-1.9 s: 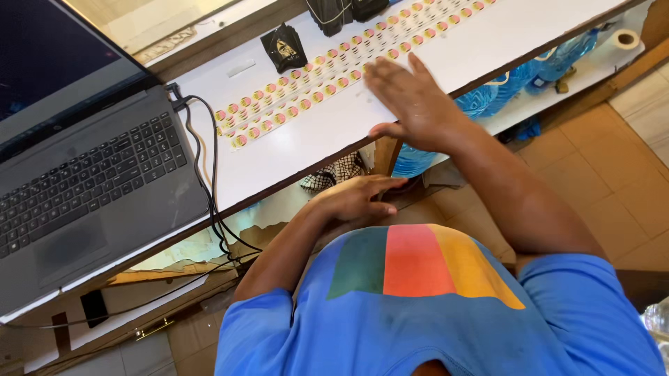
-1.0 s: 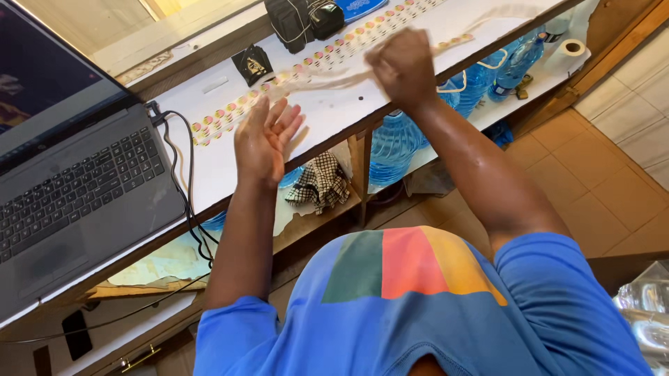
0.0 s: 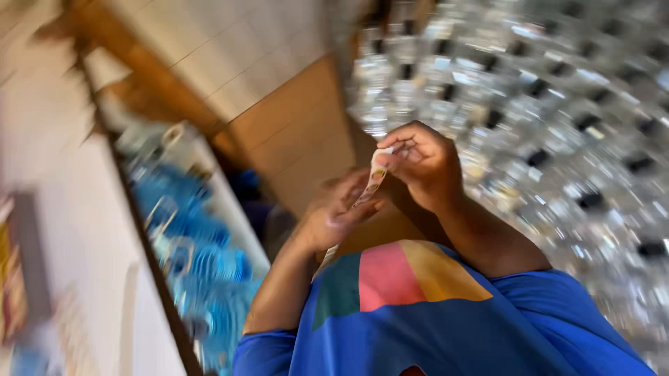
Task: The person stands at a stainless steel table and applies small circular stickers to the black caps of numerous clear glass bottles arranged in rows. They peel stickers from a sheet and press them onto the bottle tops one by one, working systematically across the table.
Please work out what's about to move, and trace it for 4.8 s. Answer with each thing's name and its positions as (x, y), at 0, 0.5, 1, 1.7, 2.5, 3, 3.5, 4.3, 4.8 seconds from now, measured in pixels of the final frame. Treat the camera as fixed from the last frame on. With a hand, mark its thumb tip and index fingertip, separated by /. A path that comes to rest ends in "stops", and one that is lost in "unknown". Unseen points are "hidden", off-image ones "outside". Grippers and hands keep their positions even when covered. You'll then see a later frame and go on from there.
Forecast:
long strip of round stickers: (368, 188) (529, 318) outside outside outside outside outside outside outside
left hand: (381, 202)/(382, 166) (545, 313)/(552, 315) outside outside outside outside outside outside outside
right hand: (375, 160)/(384, 143) (558, 321)/(574, 313) outside outside outside outside outside outside outside

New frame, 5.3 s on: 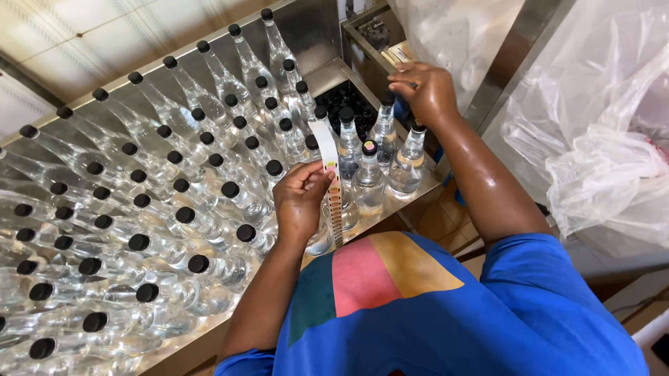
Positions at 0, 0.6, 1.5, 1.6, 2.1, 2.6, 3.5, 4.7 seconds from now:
long strip of round stickers: (333, 183) (343, 167) (351, 172) (353, 174) (329, 175) (324, 172) (327, 175) (305, 173)
left hand: (335, 175)/(330, 161) (343, 162)/(338, 151) (339, 147)/(340, 145) (348, 152)/(341, 141) (332, 161)/(327, 149) (321, 158)/(315, 149) (326, 155)/(318, 145) (300, 163)/(292, 154)
right hand: (389, 86)/(388, 78) (397, 104)/(383, 93) (340, 161)/(335, 140) (341, 155)/(338, 136) (343, 114)/(340, 109) (357, 117)/(339, 112) (317, 152)/(310, 147) (348, 109)/(317, 112)

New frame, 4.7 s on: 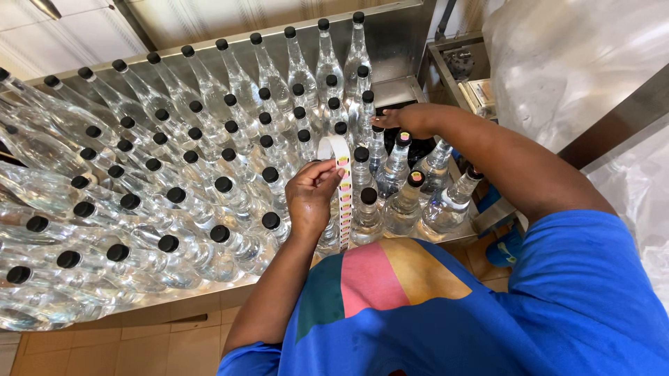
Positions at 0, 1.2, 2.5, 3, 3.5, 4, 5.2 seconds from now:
long strip of round stickers: (344, 183) (338, 189) (328, 169) (326, 158) (316, 138) (314, 148) (326, 150)
round pink and yellow sticker: hidden hidden hidden hidden (331, 61) (362, 64) (364, 60)
left hand: (342, 172)/(338, 161) (335, 163)/(332, 153) (318, 151)/(316, 148) (313, 128)/(303, 120) (313, 125)/(302, 114) (311, 133)/(300, 125) (312, 129)/(304, 119)
right hand: (407, 131)/(375, 125) (336, 132)/(332, 135) (390, 95)/(377, 82) (312, 122)/(303, 111) (333, 61)/(329, 60) (386, 73)/(358, 58) (306, 120)/(295, 112)

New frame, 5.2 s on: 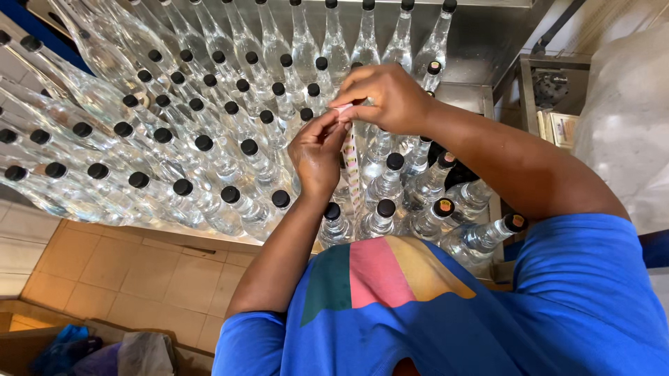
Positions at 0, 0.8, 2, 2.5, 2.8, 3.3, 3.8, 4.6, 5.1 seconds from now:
long strip of round stickers: (350, 151) (351, 131) (345, 144) (344, 141) (342, 127) (354, 115) (355, 111) (320, 134) (298, 106)
round pink and yellow sticker: hidden hidden hidden hidden (337, 64) outside outside stops
left hand: (345, 124)/(340, 111) (354, 128)/(352, 121) (341, 122)/(339, 120) (346, 124)/(342, 115) (343, 124)/(336, 110) (355, 125)/(355, 117) (356, 122)/(355, 114) (309, 103)/(307, 94) (297, 115)/(285, 95)
right hand: (338, 115)/(329, 104) (473, 28)/outside (374, 28)/(370, 23) (343, 119)/(334, 107) (350, 60)/(336, 62) (421, 2)/outside (427, 13)/outside (311, 101)/(293, 88) (307, 39)/(296, 44)

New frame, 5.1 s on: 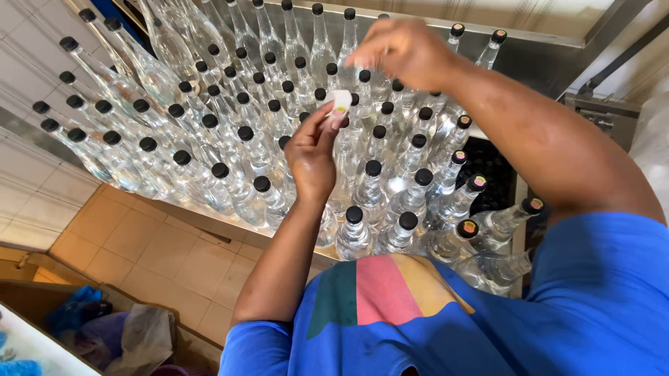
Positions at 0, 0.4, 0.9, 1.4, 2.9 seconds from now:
long strip of round stickers: (340, 115) (277, 144) (275, 139) (174, 153) (185, 128)
round pink and yellow sticker: (349, 62) (414, 14) (421, 22) (424, 24) hidden
left hand: (338, 123)/(330, 104) (270, 138)/(273, 130) (265, 133)/(275, 127) (140, 151)/(139, 136) (179, 128)/(179, 121)
right hand: (358, 56)/(348, 59) (426, 30)/(408, 4) (436, 44)/(420, 15) (438, 49)/(429, 15) (403, 35)/(391, 4)

